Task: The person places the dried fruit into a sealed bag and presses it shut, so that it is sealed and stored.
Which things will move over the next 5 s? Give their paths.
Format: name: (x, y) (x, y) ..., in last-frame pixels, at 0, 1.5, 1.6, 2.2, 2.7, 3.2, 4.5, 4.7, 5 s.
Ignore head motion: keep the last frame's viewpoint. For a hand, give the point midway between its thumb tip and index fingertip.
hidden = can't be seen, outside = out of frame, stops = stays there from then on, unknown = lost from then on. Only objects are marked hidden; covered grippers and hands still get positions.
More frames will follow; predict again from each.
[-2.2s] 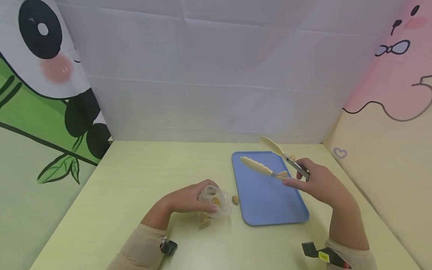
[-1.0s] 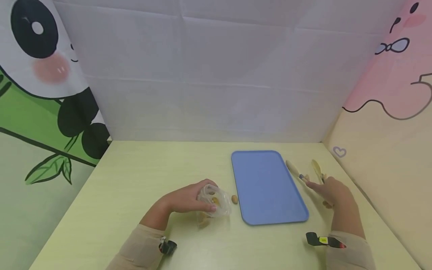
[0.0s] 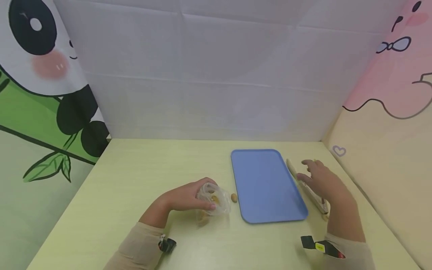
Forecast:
clear zip bag of dried fruit: (213, 202) (214, 208) (215, 208) (223, 201) (226, 191) (228, 190) (233, 184) (228, 179) (228, 174)
left hand: (209, 196) (209, 203) (209, 201) (210, 191) (215, 201) (211, 193) (211, 197) (210, 191) (211, 186)
right hand: (291, 171) (222, 211) (222, 210) (230, 195) (235, 187) (244, 184) (261, 165) (252, 165) (223, 184)

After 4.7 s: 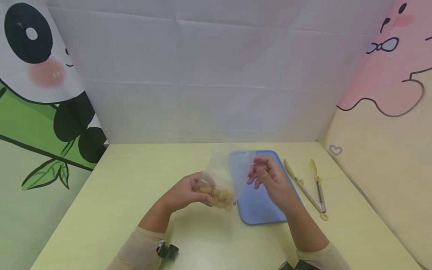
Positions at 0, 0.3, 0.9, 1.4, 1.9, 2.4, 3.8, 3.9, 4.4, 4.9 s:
clear zip bag of dried fruit: (225, 179) (224, 174) (224, 180) (219, 189) (221, 197) (222, 203) stops
left hand: (207, 192) (209, 186) (194, 165) (189, 173) (197, 181) (205, 189) (199, 185) (199, 183) (201, 183) (202, 187)
right hand: (248, 165) (220, 185) (222, 198) (221, 205) (224, 208) (229, 195) (243, 181) (243, 182) (240, 184) (238, 182)

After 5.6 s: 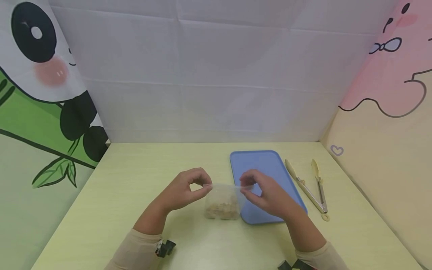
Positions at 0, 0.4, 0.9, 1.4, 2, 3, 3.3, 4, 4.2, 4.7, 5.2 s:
left hand: (205, 188) (206, 189) (205, 190) (208, 191) (211, 192) (217, 196) (219, 198) (217, 197) (214, 195) (205, 189) (199, 190)
right hand: (236, 185) (235, 184) (235, 187) (231, 188) (229, 190) (225, 192) (223, 193) (224, 194) (228, 192) (239, 185) (241, 184)

